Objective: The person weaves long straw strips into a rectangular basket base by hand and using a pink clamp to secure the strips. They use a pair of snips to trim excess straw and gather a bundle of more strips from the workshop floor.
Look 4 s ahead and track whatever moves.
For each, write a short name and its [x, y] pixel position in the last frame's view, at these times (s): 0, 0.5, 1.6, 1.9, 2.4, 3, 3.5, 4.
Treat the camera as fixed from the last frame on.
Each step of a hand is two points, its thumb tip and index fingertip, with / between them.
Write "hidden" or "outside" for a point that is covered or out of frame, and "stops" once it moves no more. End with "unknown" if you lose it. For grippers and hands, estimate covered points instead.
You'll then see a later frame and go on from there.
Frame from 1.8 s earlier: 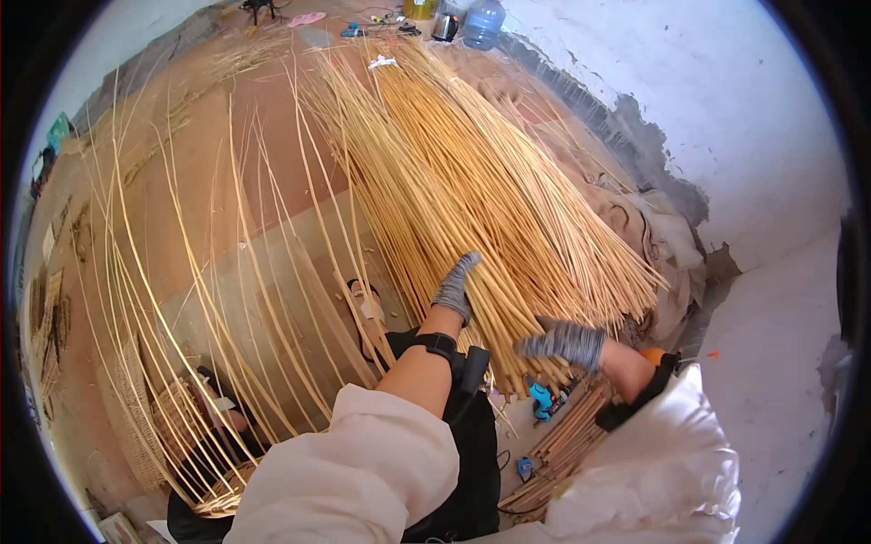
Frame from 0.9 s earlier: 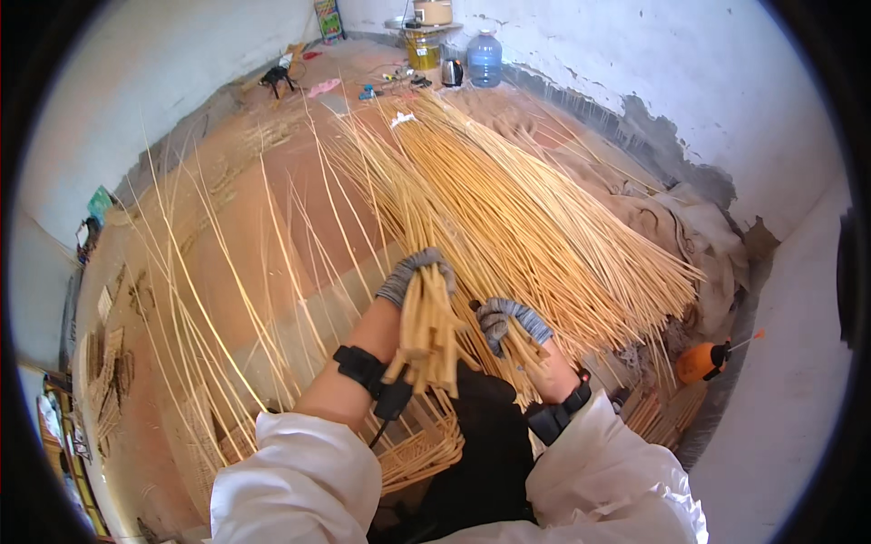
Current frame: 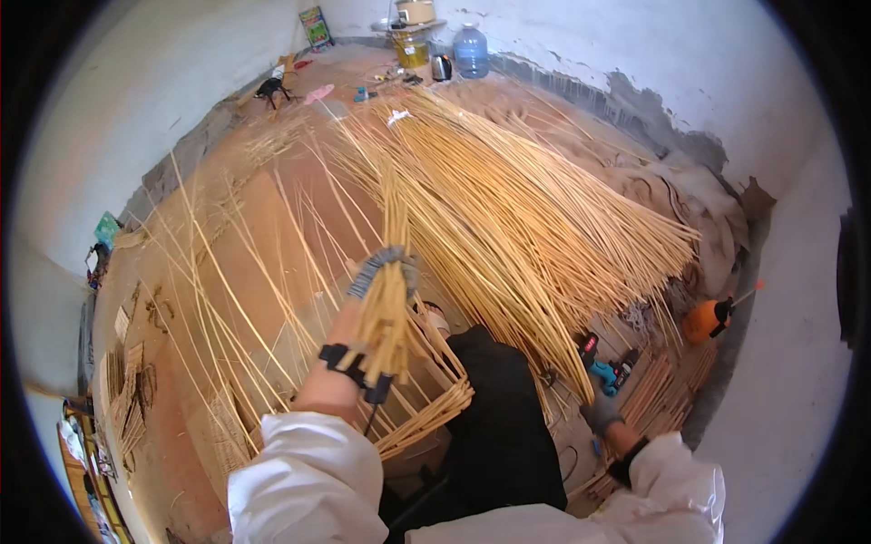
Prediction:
rectangular woven basket with upright stakes: [408, 415] [408, 415] [408, 415] [408, 415] [408, 415] [408, 415] [394, 424] [390, 472]
large bundle of straw strips: [392, 258] [388, 257] [537, 367] [438, 296] [480, 431] [438, 534] stops
small bundle of straw strips: [544, 326] [779, 283] [626, 300] [630, 354] hidden hidden hidden hidden
left hand: [400, 245]/[408, 256] [387, 243]/[400, 247] [562, 414]/[554, 415] [479, 442]/[504, 379] [346, 520]/[306, 469] outside [362, 458]/[349, 441] [360, 517]/[342, 500]
right hand: [579, 406]/[589, 395] [743, 382]/[746, 385] [594, 384]/[597, 388] [567, 424]/[559, 423] outside/[271, 529] [497, 482]/[495, 457] [474, 307]/[479, 305] [509, 392]/[510, 388]

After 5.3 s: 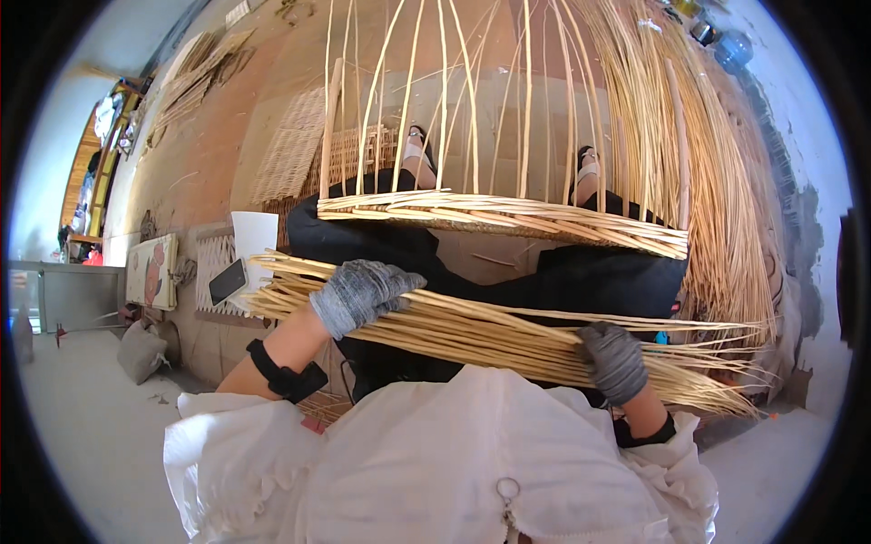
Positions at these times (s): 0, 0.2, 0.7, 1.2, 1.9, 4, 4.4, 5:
rectangular woven basket with upright stakes: [497, 218] [497, 218] [497, 218] [497, 218] [497, 218] [497, 218] [488, 230] [496, 251]
large bundle of straw strips: [476, 340] [472, 332] [443, 317] [412, 300] [400, 289] [576, 302] stops
long straw strip: hidden hidden hidden hidden hidden hidden [746, 246] [731, 276]
left hand: [404, 303]/[420, 278] [416, 282]/[427, 251] [414, 387]/[422, 367] [238, 317]/[241, 296] [332, 300]/[329, 293] [175, 82]/[182, 87] [598, 250]/[584, 215] [570, 305]/[567, 240]
right hand: [585, 348]/[584, 330] [586, 320]/[583, 308] [592, 328]/[592, 313] [518, 338]/[505, 277] [511, 339]/[491, 295] [829, 258]/[824, 241] [707, 235]/[707, 237] [698, 272]/[692, 268]

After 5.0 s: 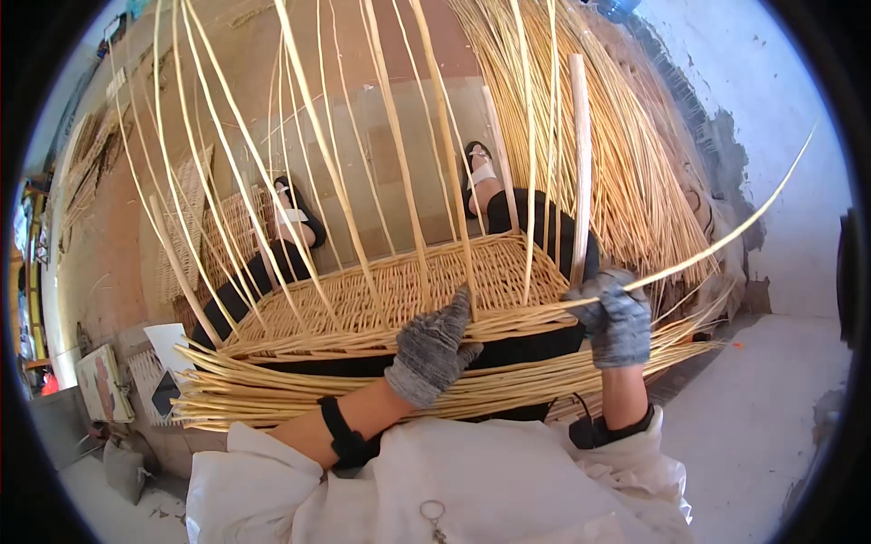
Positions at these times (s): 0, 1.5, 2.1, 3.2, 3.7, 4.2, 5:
rectangular woven basket with upright stakes: [395, 302] [393, 299] [401, 299] [401, 299] [417, 300] [371, 302] [387, 292]
long straw strip: [653, 277] [586, 256] [633, 271] [677, 359] [363, 277] hidden hidden
left hand: [480, 347]/[459, 285] [521, 291]/[501, 283] [534, 326]/[552, 279] [663, 349]/[661, 332] [401, 269]/[393, 263] [519, 179]/[532, 166] [405, 406]/[412, 388]
right hand: [613, 283]/[606, 278] [626, 193]/[621, 198] [611, 255]/[603, 262] [665, 249]/[672, 221] [550, 277]/[555, 266] [546, 262]/[552, 245] [660, 322]/[642, 326]

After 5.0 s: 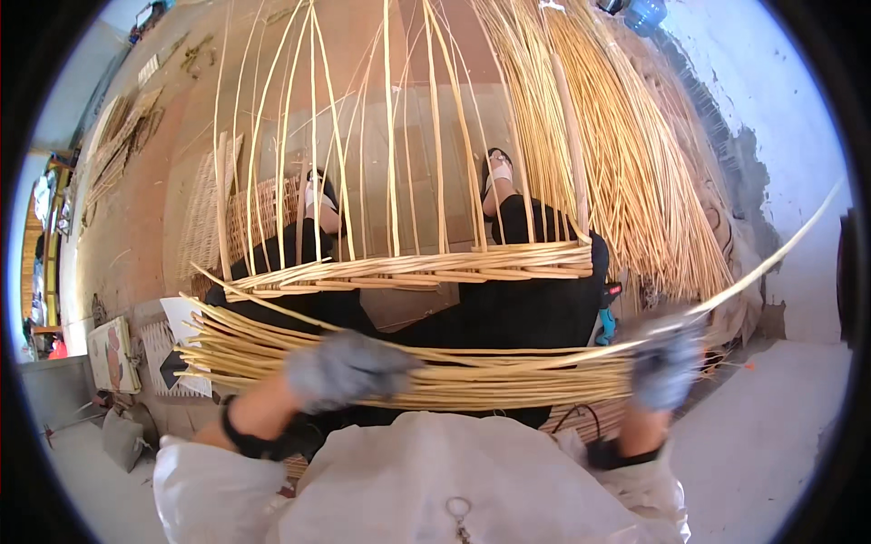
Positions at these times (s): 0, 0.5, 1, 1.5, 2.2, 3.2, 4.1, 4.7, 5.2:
long straw strip: [612, 348] [635, 274] [631, 250] [672, 251] [566, 159] [646, 250] stops
long straw strip: hidden hidden hidden hidden hidden hidden [493, 347] [632, 262] [639, 246]
left hand: [415, 383]/[424, 366] [428, 209]/[435, 204] [460, 302]/[457, 261] [524, 276]/[522, 255] [528, 257]/[512, 257] [469, 285]/[471, 235] [360, 355]/[362, 341] [418, 238]/[432, 220] [392, 184]/[391, 160]
right hand: [675, 321]/[657, 324] [564, 254]/[549, 256] [652, 249]/[657, 237] [637, 248]/[638, 245] [572, 91]/[577, 84] [574, 293]/[592, 266] [549, 353]/[547, 336] [592, 282]/[604, 274] [691, 216]/[683, 219]

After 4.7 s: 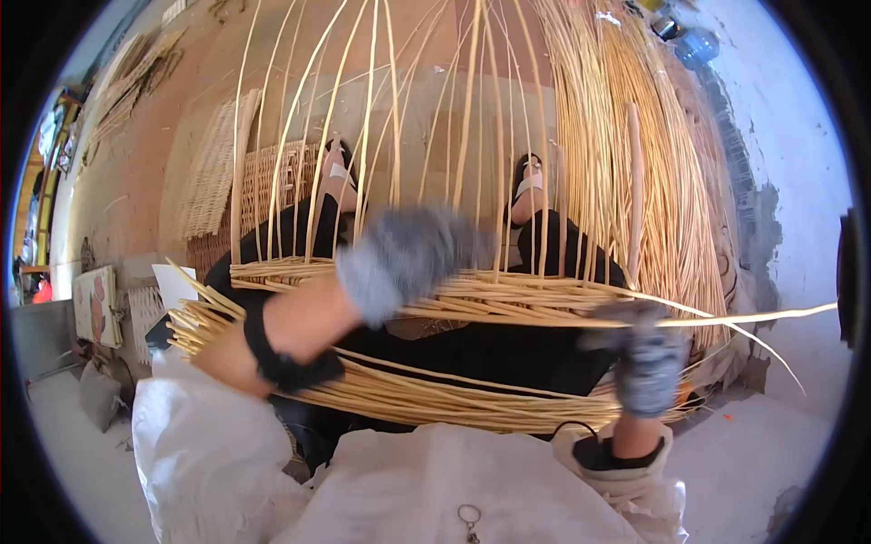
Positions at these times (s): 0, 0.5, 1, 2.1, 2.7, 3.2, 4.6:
rectangular woven basket with upright stakes: [442, 292] [431, 288] [425, 291] [421, 288] [420, 288] [435, 291] [454, 288]
long straw strip: [667, 324] [662, 292] [666, 282] [663, 276] [548, 215] [704, 357] [667, 249]
left hand: [463, 258]/[478, 238] [432, 183]/[432, 155] [527, 298]/[506, 278] [499, 249]/[485, 220] [519, 272]/[498, 277] [549, 272]/[508, 265] [565, 330]/[575, 260]
right hand: [622, 329]/[632, 321] [717, 277]/[709, 277] [686, 264]/[680, 262] [632, 265]/[629, 262] [530, 144]/[558, 105] [674, 319]/[663, 322] [598, 321]/[606, 261]

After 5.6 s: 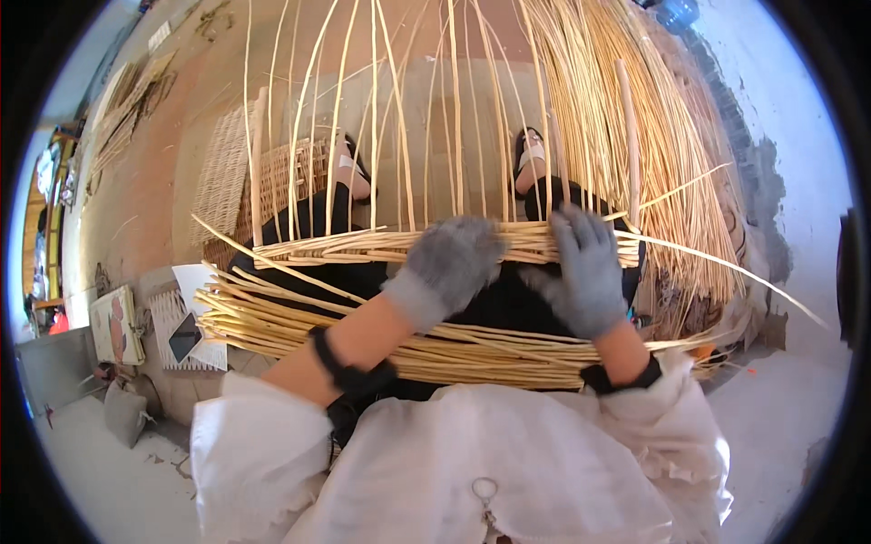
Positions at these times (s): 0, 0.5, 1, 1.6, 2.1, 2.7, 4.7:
rectangular woven basket with upright stakes: [429, 245] [438, 242] [438, 242] [431, 251] [425, 252] [419, 258] [469, 250]
long straw strip: hidden [489, 318] [599, 247] [615, 224] [642, 221] [537, 182] [708, 234]
left hand: [484, 288]/[503, 252] [414, 309]/[424, 292] [425, 305]/[428, 276] [409, 234]/[417, 223] [495, 249]/[478, 237] [485, 248]/[468, 251] [600, 195]/[566, 190]
right hand: [531, 283]/[556, 239] [535, 346]/[526, 327] [559, 250]/[551, 251] [664, 214]/[651, 217] [650, 219]/[640, 220] [580, 131]/[575, 112] [719, 229]/[713, 220]

